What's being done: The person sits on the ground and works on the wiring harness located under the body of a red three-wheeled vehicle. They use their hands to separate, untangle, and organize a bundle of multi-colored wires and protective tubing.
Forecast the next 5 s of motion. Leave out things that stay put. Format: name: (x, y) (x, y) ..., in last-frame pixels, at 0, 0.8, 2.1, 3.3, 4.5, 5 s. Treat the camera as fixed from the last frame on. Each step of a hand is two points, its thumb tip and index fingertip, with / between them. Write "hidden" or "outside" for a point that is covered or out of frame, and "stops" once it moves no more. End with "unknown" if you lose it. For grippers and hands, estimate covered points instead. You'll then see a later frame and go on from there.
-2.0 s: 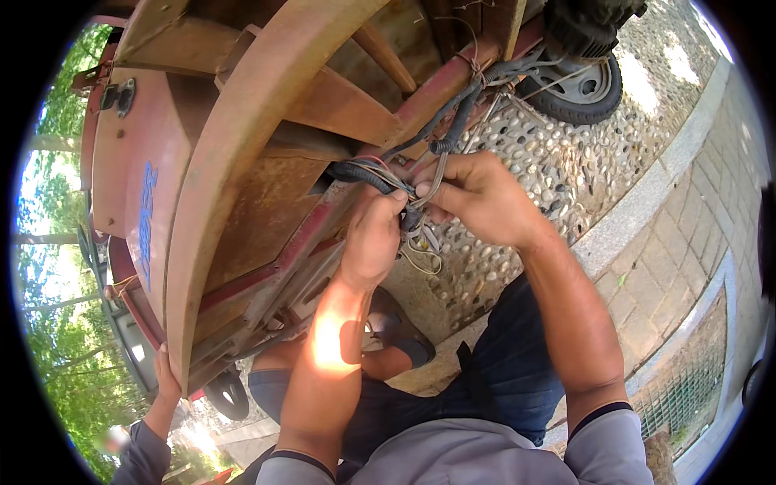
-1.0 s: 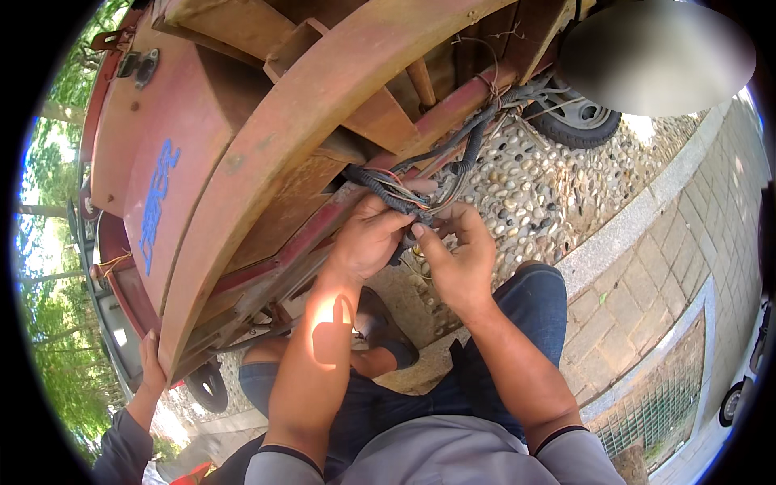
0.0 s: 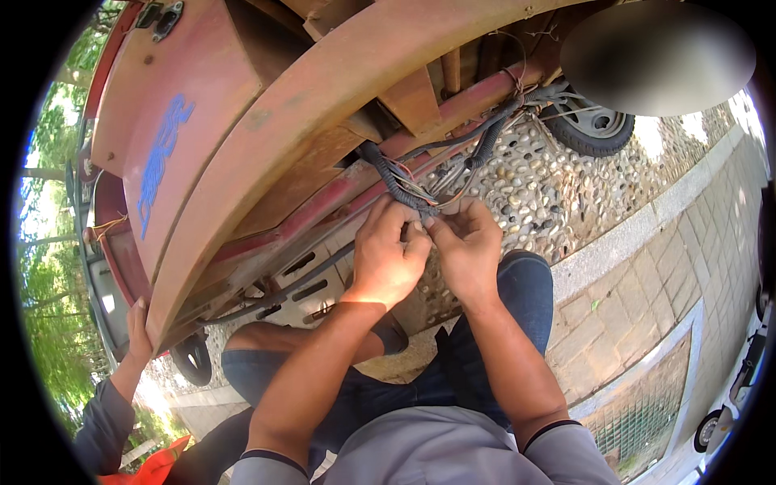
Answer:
multi-colored wiring harness with black corrugated tubing: (427, 207) (428, 201) (441, 196) (444, 186) (443, 183) (453, 185)
left hand: (416, 226)/(414, 218) (420, 235)/(415, 219) (428, 174)/(430, 180) (448, 164)/(433, 199) (435, 193)/(435, 197) (445, 205)/(443, 202)
right hand: (430, 217)/(442, 214) (436, 211)/(432, 222) (485, 206)/(487, 197) (449, 215)/(456, 210) (439, 214)/(454, 210) (469, 202)/(472, 191)

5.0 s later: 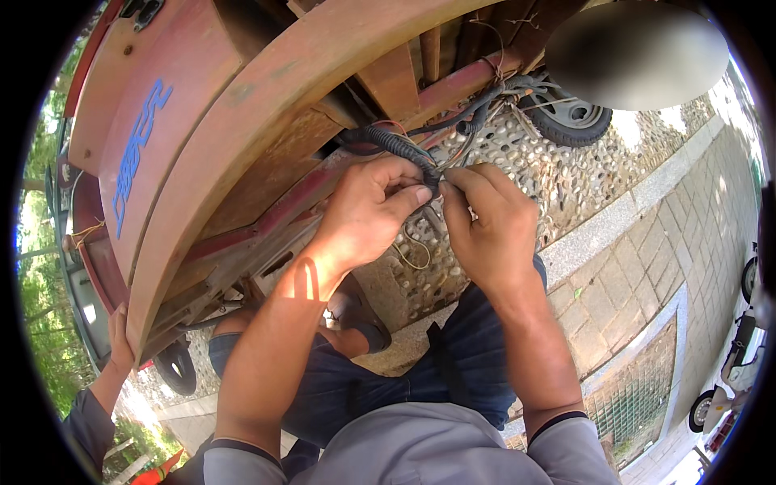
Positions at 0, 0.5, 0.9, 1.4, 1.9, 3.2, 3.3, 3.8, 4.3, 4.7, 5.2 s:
multi-colored wiring harness with black corrugated tubing: (434, 172) (438, 171) (437, 170) (424, 179) (421, 190) (421, 169) (415, 158) (413, 152) (407, 182) (411, 189) (413, 185)
left hand: (426, 193)/(424, 190) (428, 191)/(432, 185) (432, 192)/(430, 185) (409, 194)/(411, 186) (410, 206)/(412, 199) (423, 180)/(417, 183) (429, 178)/(424, 168) (424, 179)/(419, 184) (409, 188)/(404, 198) (399, 185)/(406, 188) (402, 186)/(414, 178)
right hand: (451, 189)/(454, 177) (447, 191)/(463, 182) (462, 192)/(464, 193) (439, 189)/(439, 200) (431, 195)/(436, 206) (447, 184)/(431, 181) (451, 181)/(437, 184) (442, 175)/(439, 191) (417, 197)/(426, 196) (435, 195)/(436, 191) (423, 177)/(414, 177)

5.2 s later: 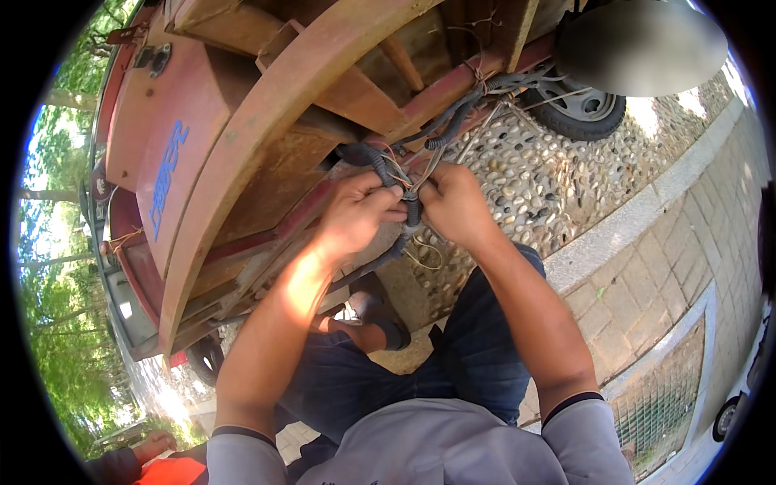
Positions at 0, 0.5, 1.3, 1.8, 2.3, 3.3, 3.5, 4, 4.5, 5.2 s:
multi-colored wiring harness with black corrugated tubing: (411, 189) (416, 197) (412, 201) (412, 188) (422, 192) (426, 188) (427, 188) (423, 186) (419, 186) (406, 192)
left hand: (398, 191)/(411, 183) (402, 198)/(414, 190) (423, 258)/(415, 242) (407, 185)/(408, 194) (368, 186)/(371, 183) (424, 204)/(415, 193) (418, 208)/(409, 199) (413, 191)/(417, 197) (402, 183)/(412, 186) (379, 200)/(391, 201)
right hand: (421, 181)/(413, 181) (420, 217)/(429, 199) (426, 205)/(426, 207) (424, 186)/(424, 202) (459, 177)/(449, 191) (447, 190)/(443, 192) (446, 194)/(442, 192) (439, 205)/(431, 186) (434, 198)/(429, 192) (425, 183)/(413, 185)

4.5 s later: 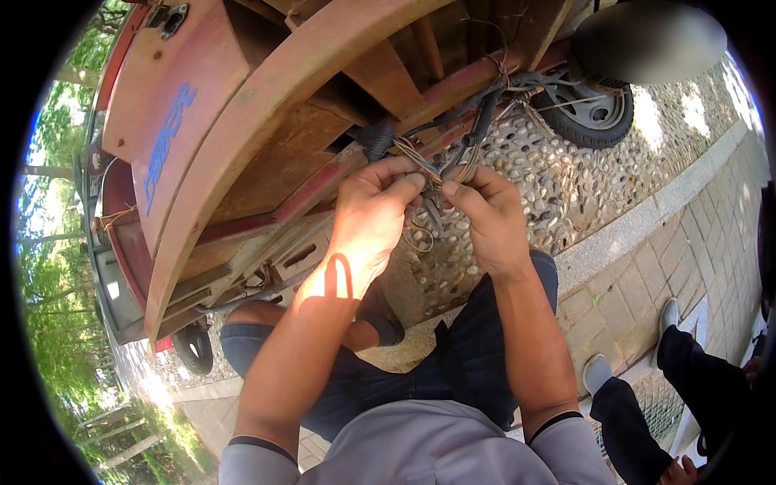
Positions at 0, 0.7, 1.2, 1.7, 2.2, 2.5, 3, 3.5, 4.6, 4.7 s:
multi-colored wiring harness with black corrugated tubing: (433, 176) (419, 181) (412, 173) (425, 175) stops
left hand: (416, 171)/(426, 175) (390, 187)/(403, 189) (368, 169)/(381, 166) (416, 200)/(407, 166) (412, 190)/(417, 159) (431, 194)/(433, 149) (433, 194)/(430, 161) (418, 179)/(414, 163) (418, 170)/(416, 165) (418, 170)/(416, 165)
right hand: (448, 189)/(442, 183) (439, 173)/(426, 174) (449, 171)/(436, 174) (451, 172)/(444, 179) (446, 180)/(439, 162) (444, 180)/(436, 168) (441, 167)/(437, 164) (443, 185)/(448, 178) (453, 173)/(444, 181) (451, 179)/(443, 184)

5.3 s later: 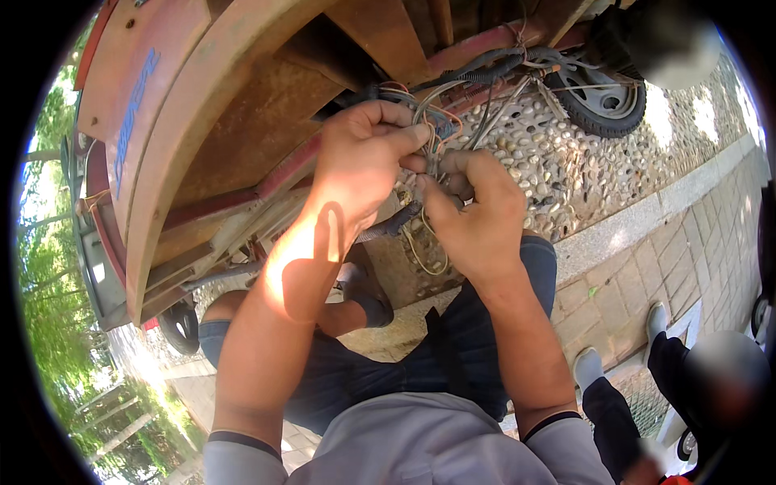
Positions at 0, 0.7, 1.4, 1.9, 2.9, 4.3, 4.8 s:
multi-colored wiring harness with black corrugated tubing: (438, 145) (434, 140) (449, 131) (447, 141) (444, 140) (446, 141) (441, 145)
left hand: (426, 125)/(421, 124) (415, 166)/(416, 122) (421, 173)/(426, 146) (429, 178)/(424, 166) (420, 177)/(422, 165) (417, 169)/(415, 162) (414, 161)/(418, 152)
right hand: (436, 182)/(449, 172) (449, 136)/(445, 160) (473, 123)/(457, 135) (461, 145)/(453, 156) (449, 158)/(448, 169) (445, 159)/(446, 165) (450, 166)/(446, 162)

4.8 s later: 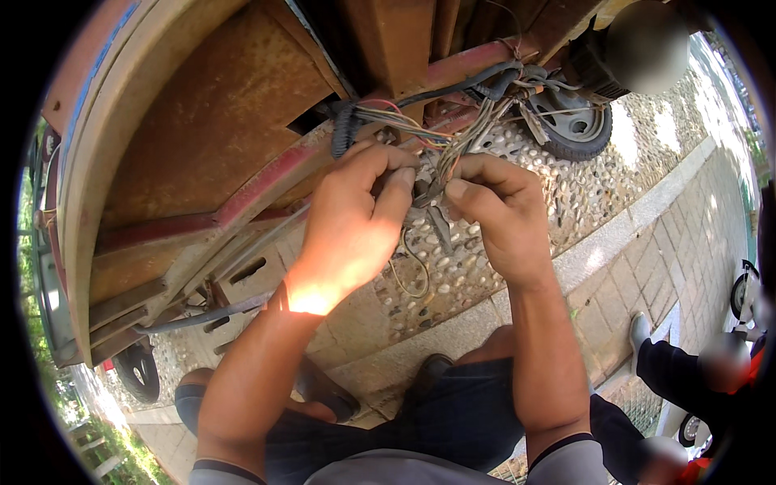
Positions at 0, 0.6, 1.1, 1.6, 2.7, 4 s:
multi-colored wiring harness with black corrugated tubing: (439, 164) (437, 160) (425, 176) (422, 172) (413, 170) (426, 176)
left hand: (408, 181)/(410, 172) (417, 186)/(414, 184) (420, 215)/(411, 200) (424, 217)/(413, 212) (413, 210)/(404, 205) (409, 210)/(409, 206)
right hand: (450, 187)/(444, 183) (457, 192)/(443, 174) (440, 197)/(428, 183) (440, 196)/(438, 186) (432, 201)/(432, 191) (461, 198)/(444, 180)

